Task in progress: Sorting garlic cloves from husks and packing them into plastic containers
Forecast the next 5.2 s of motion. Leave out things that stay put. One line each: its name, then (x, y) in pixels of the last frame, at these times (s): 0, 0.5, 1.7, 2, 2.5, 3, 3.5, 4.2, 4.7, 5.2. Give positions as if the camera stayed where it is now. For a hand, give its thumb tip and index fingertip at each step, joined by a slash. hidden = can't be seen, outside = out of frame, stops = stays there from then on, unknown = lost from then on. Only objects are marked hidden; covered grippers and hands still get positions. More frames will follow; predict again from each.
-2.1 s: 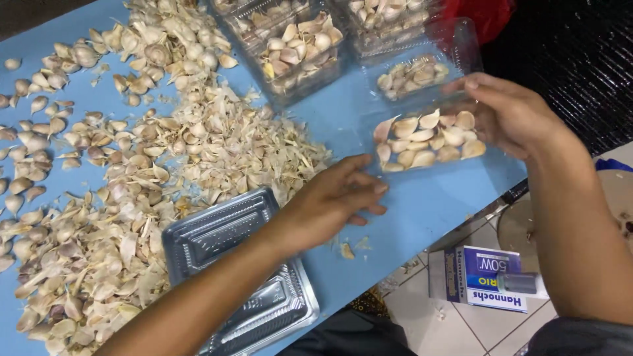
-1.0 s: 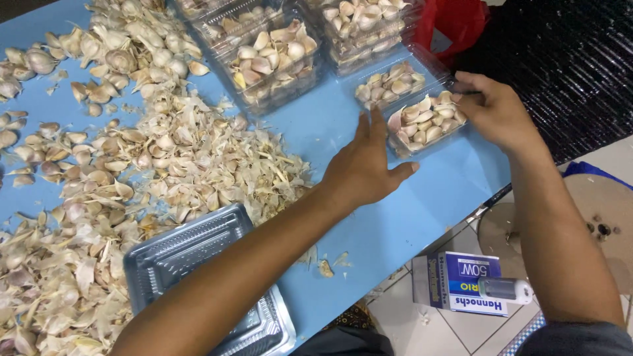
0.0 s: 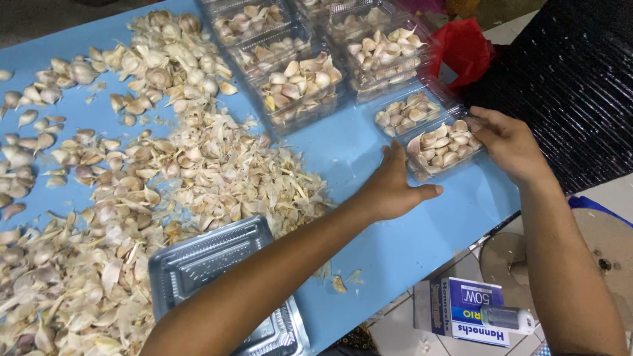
clear plastic container full of garlic: (444, 147) (428, 159) stops
open clear clamshell container: (228, 295) (228, 295) (228, 295) (224, 322) (231, 313) (220, 313) (214, 304) (214, 309) (217, 314) (217, 314)
plump tan garlic clove: hidden hidden hidden hidden (189, 206) (228, 254) (222, 322) (231, 352) (241, 348) (241, 348)
left hand: (443, 188)/(392, 140) (190, 264)/(172, 199) (154, 314)/(143, 282) (133, 314)/(127, 278) (152, 298)/(146, 269) (139, 295)/(132, 262) (141, 271)/(138, 247) (151, 292)/(137, 265) (149, 296)/(139, 269) (146, 300)/(144, 275)
right hand: (472, 129)/(470, 109) (368, 222)/(364, 177) (222, 209)/(207, 202) (201, 222)/(203, 223) (186, 215)/(180, 214) (226, 264)/(203, 258) (209, 330)/(209, 328) outside/(239, 348) (186, 274)/(183, 261) (195, 230)/(171, 221)

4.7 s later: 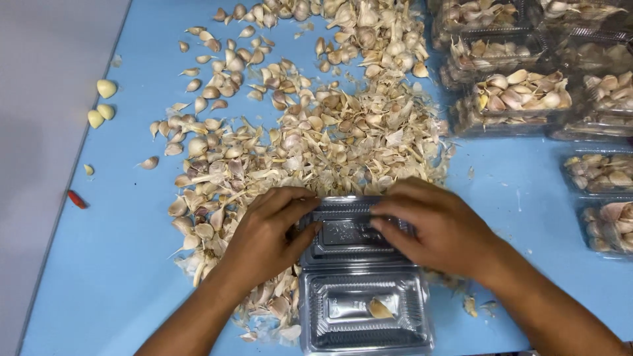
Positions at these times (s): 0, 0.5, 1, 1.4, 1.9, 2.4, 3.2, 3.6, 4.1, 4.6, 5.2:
pale garlic clove: hidden hidden hidden hidden (337, 163) (293, 181) (283, 189) (332, 258) (339, 286) stops
slender long-tipped garlic clove: hidden hidden hidden hidden hidden hidden (346, 159) (372, 213) (356, 257) (360, 244) (366, 252)
left hand: (319, 226)/(321, 199) (311, 228)/(318, 206) (310, 228)/(319, 205) (311, 228)/(321, 205) (316, 210)/(309, 187) (286, 190)/(291, 180) (286, 196)/(284, 184) (336, 261)/(337, 260) (345, 265)/(353, 253) (315, 233)/(310, 217) (293, 211)/(294, 198)
right hand: (374, 225)/(371, 212) (358, 187)/(339, 170) (359, 186)/(339, 175) (355, 185)/(337, 178) (342, 170)/(335, 169) (299, 185)/(295, 180) (352, 177)/(349, 172) (368, 232)/(368, 216) (356, 273)/(350, 261) (368, 267)/(366, 256) (367, 273)/(365, 263)

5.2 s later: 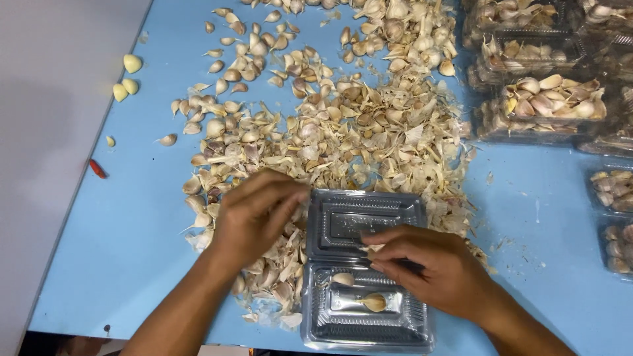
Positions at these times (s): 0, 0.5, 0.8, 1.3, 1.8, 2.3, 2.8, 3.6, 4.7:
slender long-tipped garlic clove: (374, 249) (371, 305) (365, 305) stops
small pale garlic clove: hidden hidden hidden hidden hidden hidden hidden (319, 99) (275, 162)
cream garlic clove: hidden hidden hidden hidden hidden hidden hidden (332, 93) (326, 213)
left hand: (305, 200)/(307, 188) (281, 175)/(281, 157) (282, 183)/(288, 161) (293, 197)/(303, 179) (291, 194)/(299, 178) (293, 197)/(301, 180) (294, 196)/(302, 180) (291, 192)/(299, 176) (276, 162)/(271, 147)
right hand: (374, 269)/(372, 260) (375, 310)/(374, 306) (374, 319)/(360, 308) (354, 181)/(343, 175) (337, 106)/(321, 102) (323, 99)/(319, 92) (320, 102)/(321, 101) (330, 104)/(325, 99) (284, 166)/(277, 160)

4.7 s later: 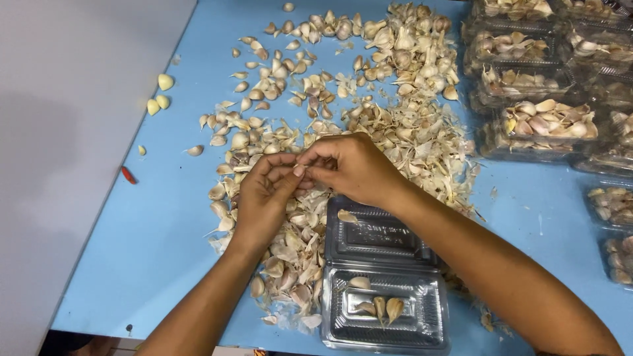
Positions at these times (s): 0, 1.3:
small pale garlic clove: (300, 169) (362, 292)
left hand: (301, 169)/(295, 156) (367, 296)/(367, 298)
right hand: (310, 172)/(303, 166) (358, 239)/(359, 241)

